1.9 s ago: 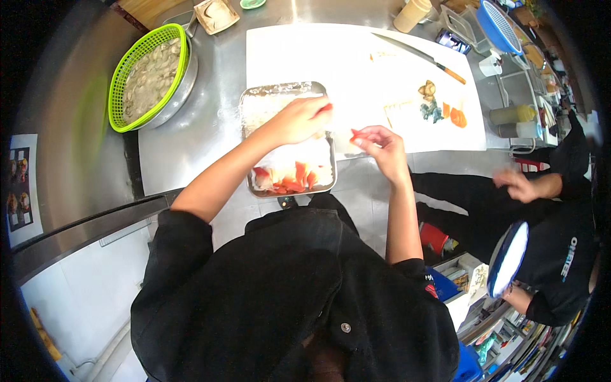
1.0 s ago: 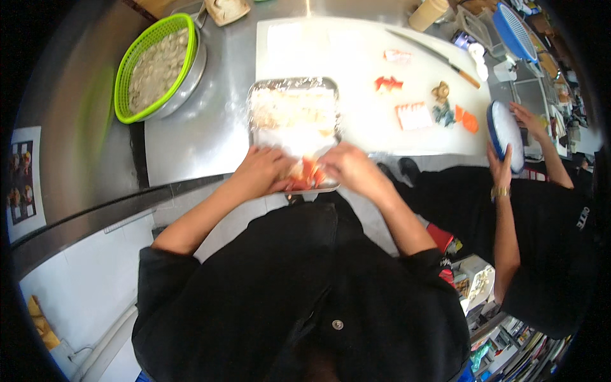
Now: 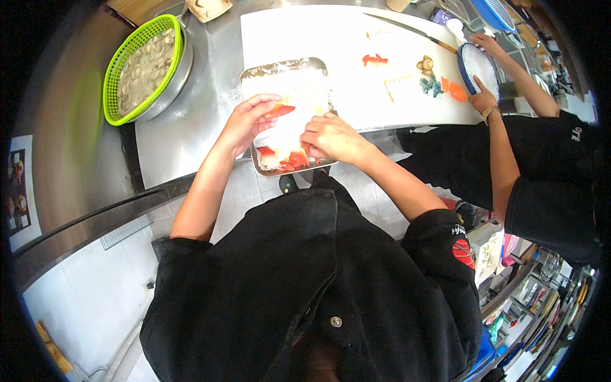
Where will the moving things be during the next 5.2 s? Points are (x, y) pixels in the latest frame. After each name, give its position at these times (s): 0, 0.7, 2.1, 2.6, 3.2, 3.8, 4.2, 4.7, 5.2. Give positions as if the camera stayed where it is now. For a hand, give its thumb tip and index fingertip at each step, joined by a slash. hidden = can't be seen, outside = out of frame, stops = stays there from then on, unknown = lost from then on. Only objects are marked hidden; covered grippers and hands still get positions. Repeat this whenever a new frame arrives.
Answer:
clear plastic wrap: (284, 81) (284, 81) (284, 81) (284, 81) (284, 81) (296, 81) (289, 112) (293, 122) (293, 126)
red and white clam slices: (280, 112) (373, 62) (367, 70) hidden hidden hidden hidden hidden hidden
red and white clam slices: hidden hidden (312, 114) (357, 61) (370, 59) (356, 68) stops
left hand: (274, 103)/(279, 98) (297, 60)/(298, 52) (297, 113)/(301, 98) (352, 58)/(349, 46) (343, 49)/(346, 40) (256, 92)/(260, 78) (255, 168)/(256, 160) (246, 172)/(244, 161) (262, 199)/(264, 196)
right hand: (311, 149)/(310, 144) (369, 74)/(369, 64) (317, 114)/(319, 108) (366, 62)/(366, 59) (380, 63)/(375, 53) (341, 88)/(338, 77) (346, 142)/(350, 136) (355, 158)/(358, 157) (356, 155)/(355, 157)

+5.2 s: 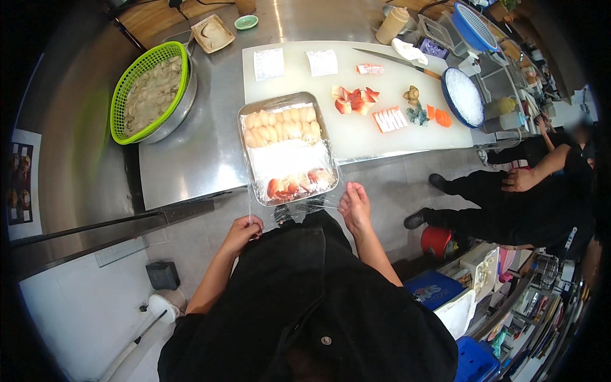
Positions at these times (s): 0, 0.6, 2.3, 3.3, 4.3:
metal tray of seafood: (288, 149) (288, 149) outside hidden hidden
clear plastic wrap: (289, 157) (288, 151) outside hidden hidden
left hand: (259, 226)/(261, 224) (255, 206)/(257, 199) unknown
right hand: (348, 184)/(347, 186) (327, 182)/(328, 173) (433, 6)/(421, 6) outside (398, 165)/(387, 164)

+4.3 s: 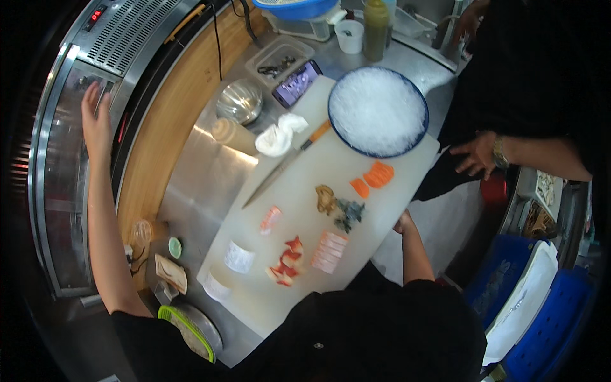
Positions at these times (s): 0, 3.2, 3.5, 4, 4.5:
clear container of green leaves: hidden (415, 121) (417, 159) (431, 214) (435, 280)
pink lid with condensation: hidden (414, 120) (416, 156) (432, 211) (435, 282)
clear container of shredded radish: hidden (410, 150) (410, 186) (403, 218) (410, 271)
plain pink lid: hidden (410, 155) (409, 185) (393, 207) (388, 280)
steel fridge door: (420, 186) (455, 171) stops
left hand: (107, 93)/(95, 83) (308, 307)/(279, 321) (323, 297)/(284, 300) (417, 283)/(428, 269) (447, 343)/(458, 327)
right hand: (392, 199)/(383, 203) (416, 149)/(407, 141) (420, 192)/(414, 183) (434, 232)/(428, 225) (448, 283)/(445, 270)

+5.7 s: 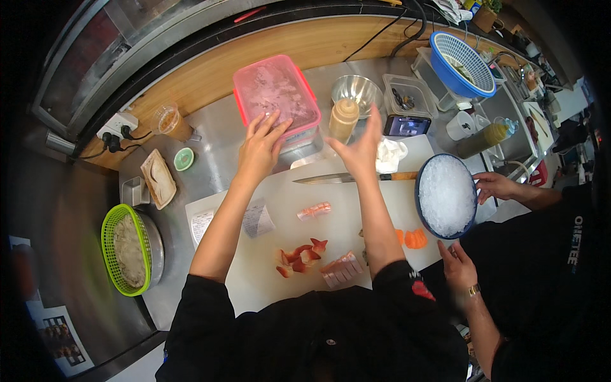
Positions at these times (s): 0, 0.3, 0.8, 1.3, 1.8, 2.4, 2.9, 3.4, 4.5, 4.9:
clear container of green leaves: (277, 103) (269, 128) stops
pink lid with condensation: (276, 95) (266, 120) stops
beige squeeze bottle: (343, 121) (350, 90) (389, 59) stops
smartphone: (407, 125) (407, 125) (404, 127) (376, 123) (116, 174) (139, 165) (130, 167) stops
paper order slip: (201, 226) (201, 226) (201, 226) (201, 226) (201, 226) (201, 226) (201, 226) (234, 230) (242, 230) (242, 228)
left hand: (281, 143)/(289, 121) (297, 149)/(301, 133) (396, 135)/(391, 122) (365, 140)/(369, 130) (109, 180)/(103, 174) (128, 166)/(127, 168) (193, 208)/(195, 195) (234, 235)/(230, 220) (241, 238)/(249, 225) (238, 247)/(241, 233)
right hand: (335, 134)/(365, 110) (346, 89)/(368, 62) (385, 55)/(403, 40) (428, 60)/(445, 46) (422, 64)/(447, 49) (267, 286)/(288, 255) (256, 295)/(255, 285) (273, 287)/(269, 275) (289, 319)/(289, 312) (297, 322)/(295, 313)

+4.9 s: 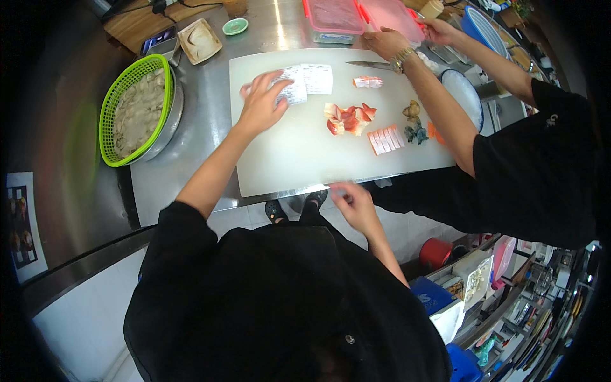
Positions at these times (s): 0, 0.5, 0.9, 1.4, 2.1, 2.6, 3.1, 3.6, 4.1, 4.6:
small green dish: (235, 27) (235, 27) (235, 27) (235, 27) (236, 27) (262, 38) (284, 135) stops
left hand: (282, 103)/(292, 87) (240, 174)/(243, 161) (258, 168)/(264, 158) (301, 100)/(309, 87) (233, 37)/(233, 30) (260, 56)/(257, 48) (289, 153)/(292, 142) (265, 117)/(269, 110) (305, 79)/(309, 75) (269, 100)/(273, 97)
right hand: (333, 196)/(331, 185) (298, 126)/(297, 118) (302, 126)/(302, 117) (300, 128)/(302, 115) (354, 189)/(348, 183) (328, 231)/(327, 224) (337, 211)/(338, 201) (377, 32)/(386, 28) (383, 38)/(383, 31) (397, 13)/(398, 12)

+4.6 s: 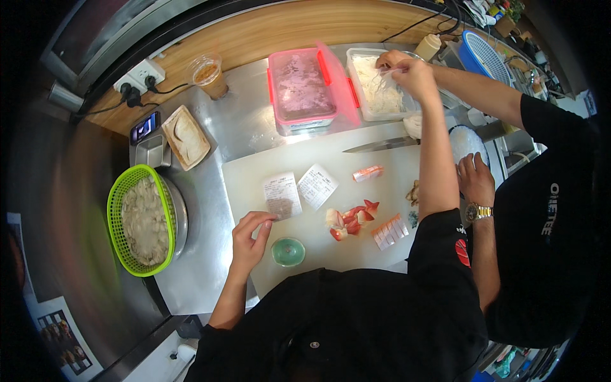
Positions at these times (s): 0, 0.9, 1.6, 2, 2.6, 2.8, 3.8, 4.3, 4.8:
pink lid with condensation: (301, 84) (301, 84) (301, 84) (301, 84) (305, 82) (301, 85) (239, 109) (233, 123) (234, 117)
clear container of shredded radish: (379, 84) (379, 84) (379, 84) (379, 84) (379, 84) (379, 84) (379, 82) (374, 75) (362, 75)
pinch of shredded radish: (386, 84) (290, 247) (291, 251) stops
left hand: (269, 222)/(273, 217) (283, 255)/(281, 234) (290, 248)/(293, 238) (285, 245)/(286, 237) (281, 89)/(276, 91) (271, 90)/(268, 91) (246, 97)/(237, 89) (345, 123)/(341, 112) (262, 129)/(254, 103)
right hand: (393, 72)/(394, 70) (302, 245)/(300, 234) (303, 247)/(301, 243) (303, 245)/(302, 244) (334, 133)/(340, 121) (346, 105)/(353, 96) (368, 117)/(371, 109) (367, 105)/(372, 101) (340, 104)/(347, 97)

